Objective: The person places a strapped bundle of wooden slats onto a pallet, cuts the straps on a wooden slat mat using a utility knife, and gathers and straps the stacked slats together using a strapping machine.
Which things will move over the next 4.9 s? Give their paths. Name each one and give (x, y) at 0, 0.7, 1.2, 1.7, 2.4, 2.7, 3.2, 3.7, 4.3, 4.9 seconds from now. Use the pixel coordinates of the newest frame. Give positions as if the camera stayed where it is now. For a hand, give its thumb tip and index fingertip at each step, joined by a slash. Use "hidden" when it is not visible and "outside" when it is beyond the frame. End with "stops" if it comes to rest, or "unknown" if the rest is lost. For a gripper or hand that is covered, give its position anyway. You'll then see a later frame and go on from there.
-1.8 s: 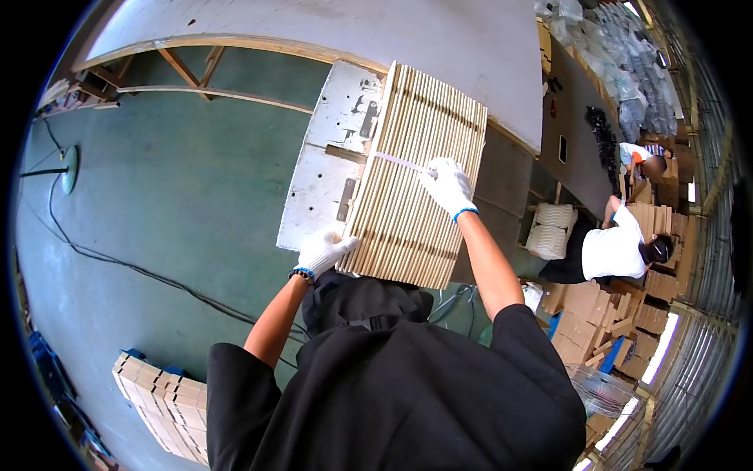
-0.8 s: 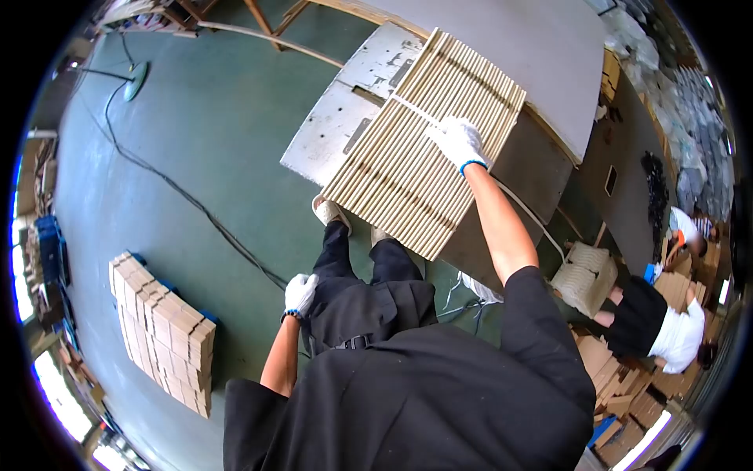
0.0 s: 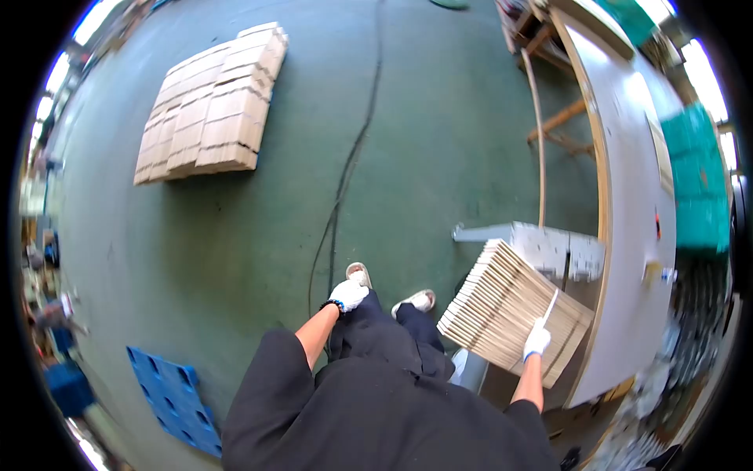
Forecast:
strapped bundle of wooden slats: (515, 312) (457, 230) (393, 115) (329, 38) (256, 21) (233, 27) (211, 69) (213, 68) stops
left hand: (367, 290)/(358, 298) (264, 246)/(263, 257) (242, 150)/(242, 160) (228, 144)/(228, 146) (221, 79)/(221, 76) (230, 56)/(234, 55) (250, 61)/(253, 61) (260, 51)/(264, 50) (254, 46)/(258, 45) (240, 59)/(241, 59)
right hand: (540, 316)/(532, 331) (459, 281)/(465, 282) (410, 134)/(419, 137) (353, 55)/(361, 55) (261, 14)/(262, 19) (236, 19)/(237, 21) (206, 60)/(213, 61) (207, 61)/(212, 62) (225, 59)/(224, 59) (268, 31)/(274, 33)

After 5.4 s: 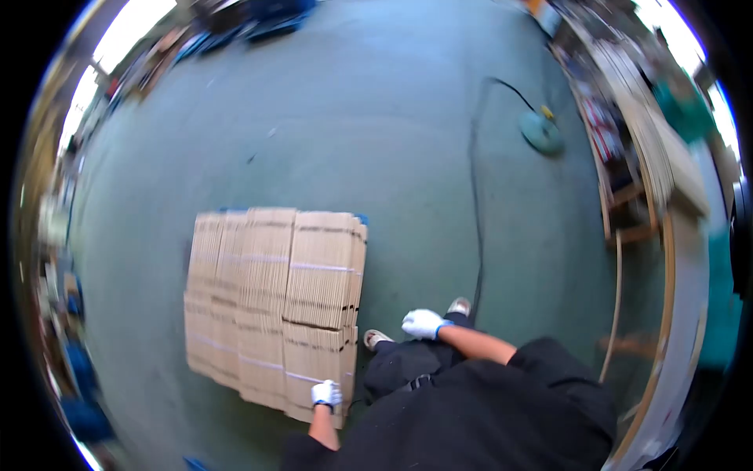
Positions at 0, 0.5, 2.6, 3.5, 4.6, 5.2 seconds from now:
wooden slat mat with black straps: hidden (674, 168) (699, 190) (691, 186) (694, 266) (666, 347)
plain wooden slat: hidden hidden hidden (672, 164) hidden (716, 329)
left hand: (331, 380)/(330, 386) (477, 260)/(475, 265) (673, 184)/(681, 187) (672, 163)/(674, 164) (686, 325)/(687, 318) (669, 406)/(666, 404)
right hand: (406, 327)/(409, 328) (554, 287)/(552, 293) (626, 285)/(624, 288) (659, 264)/(655, 262) (593, 366)/(588, 370) (633, 434)/(634, 430)

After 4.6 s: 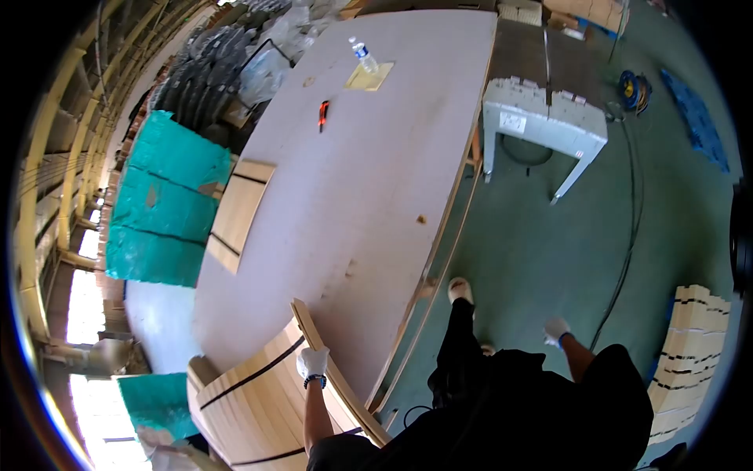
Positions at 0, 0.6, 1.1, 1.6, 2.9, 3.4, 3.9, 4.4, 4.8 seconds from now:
wooden slat mat with black straps: (277, 400) (348, 299) (352, 282) (357, 290) (337, 292) (337, 292) (337, 292) (337, 298) (335, 292)
orange and black utility knife: (324, 114) (324, 114) (324, 114) (327, 117) (399, 229) (367, 284) (364, 283) (364, 347) (329, 403)
plain wooden slat: hidden (225, 312) (277, 386) (277, 386) (277, 386) (277, 386) (268, 376) outside hidden
left hand: (326, 349)/(320, 356) (343, 173)/(350, 180) (417, 181)/(397, 173) (406, 172)/(389, 175) (491, 384)/(493, 387) (345, 416)/(336, 419) (301, 409)/(288, 405) (287, 422)/(290, 423) (283, 416)/(293, 420)
right hand: (543, 341)/(549, 336) (477, 178)/(477, 187) (366, 120)/(363, 119) (325, 119)/(321, 118) (393, 237)/(393, 233) (356, 288)/(362, 284) (349, 285)/(359, 283) (353, 348)/(358, 345) (319, 404)/(320, 400)

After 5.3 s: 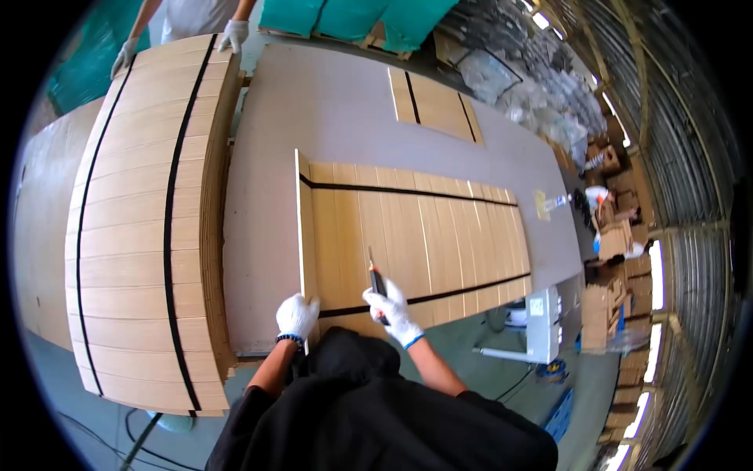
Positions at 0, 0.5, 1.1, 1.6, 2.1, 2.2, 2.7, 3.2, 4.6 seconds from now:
orange and black utility knife: (378, 286) (379, 261) (354, 240) (335, 202) (346, 201) (346, 200) (332, 187) (332, 180) (331, 290)
left hand: (315, 298)/(303, 307) (315, 295)/(309, 299) (313, 295)/(303, 303) (323, 289)/(310, 290) (316, 245)/(306, 255) (313, 244)/(304, 256) (314, 243)/(309, 249) (320, 241)/(308, 248) (315, 243)/(299, 249)
right hand: (370, 294)/(371, 286) (396, 264)/(364, 255) (360, 230)/(350, 232) (331, 212)/(332, 202) (343, 209)/(343, 203) (341, 209)/(341, 201) (331, 199)/(333, 190) (331, 190)/(336, 176) (333, 302)/(333, 284)

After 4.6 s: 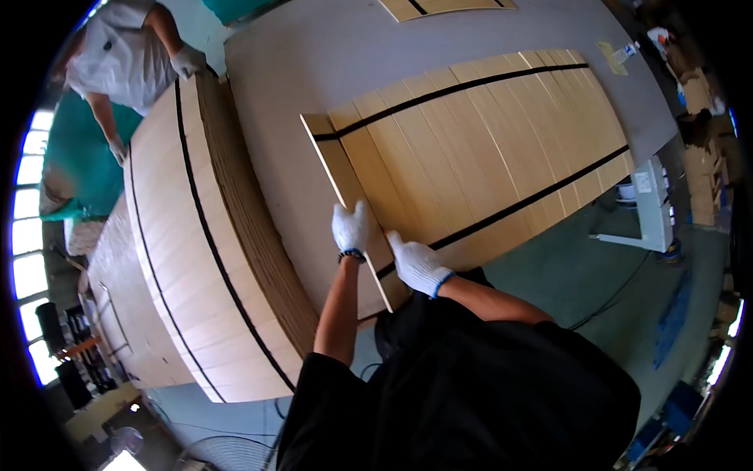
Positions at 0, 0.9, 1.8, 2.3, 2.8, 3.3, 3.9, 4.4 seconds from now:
wooden slat mat with black straps: (476, 159) (471, 162) (503, 132) (504, 136) (503, 144) stops
orange and black utility knife: (395, 245) (436, 260) (368, 111) (366, 122) (409, 204) (456, 297) (465, 205) hidden
wooden slat with black strap pieces: (351, 206) (327, 220) stops
wooden slat with black strap pieces: hidden (378, 201) (385, 187) (385, 190) (385, 193) (372, 203) (349, 209) (351, 200)
left hand: (361, 201)/(350, 212) (348, 231)/(330, 224) (404, 212)/(399, 226) (405, 214)/(400, 228) (403, 214)/(396, 227) (387, 222)/(381, 236) (358, 241)/(343, 245) (403, 236)/(395, 242)
right hand: (401, 258)/(396, 237) (446, 282)/(441, 253) (375, 118)/(371, 113) (373, 129)/(372, 127) (419, 211)/(414, 201) (467, 310)/(458, 287) (498, 251)/(472, 234) (699, 352)/(687, 371)

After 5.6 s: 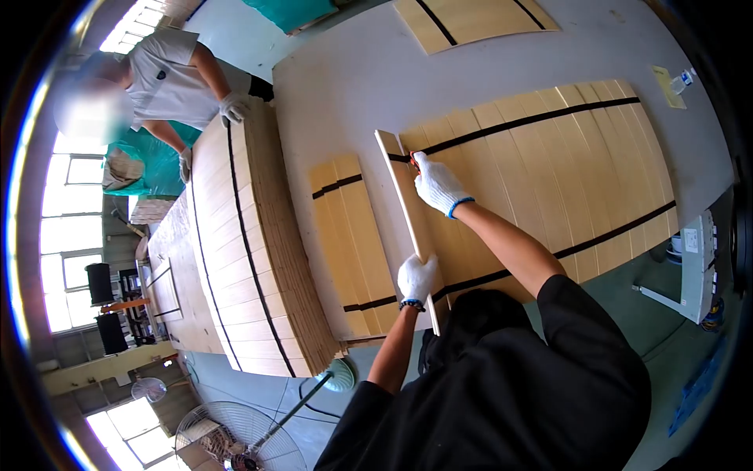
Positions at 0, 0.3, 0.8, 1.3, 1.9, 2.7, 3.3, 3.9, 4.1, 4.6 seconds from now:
wooden slat mat with black straps: (541, 183) (536, 184) (542, 199) (542, 199) (542, 199) (565, 184) (562, 183) (558, 199) stops
orange and black utility knife: (415, 162) (427, 208) (444, 284) (443, 351) (458, 306) (505, 234) (496, 272) (485, 306) (477, 337) (464, 348)
wooden slat with black strap pieces: (409, 226) (410, 225) (409, 234) (385, 239) stops
wooden slat with black strap pieces: hidden hidden hidden (441, 223) (441, 223) (438, 224) (441, 222) (433, 223) (430, 223) (410, 235)
left hand: (433, 253)/(427, 263) (434, 252)/(426, 261) (426, 258)/(419, 267) (391, 266)/(382, 272) (371, 284)/(371, 295) (461, 264)/(445, 274) (470, 258)/(461, 269) (460, 264)/(450, 272) (446, 258)/(436, 266) (421, 272)/(408, 279)
right hand: (420, 175)/(419, 160) (407, 167)/(409, 162) (456, 307)/(455, 291) (449, 368)/(450, 355) (463, 325)/(466, 301) (509, 251)/(510, 228) (446, 155)/(445, 149) (494, 318)/(492, 300) (482, 351)/(480, 337) (469, 365)/(473, 344)

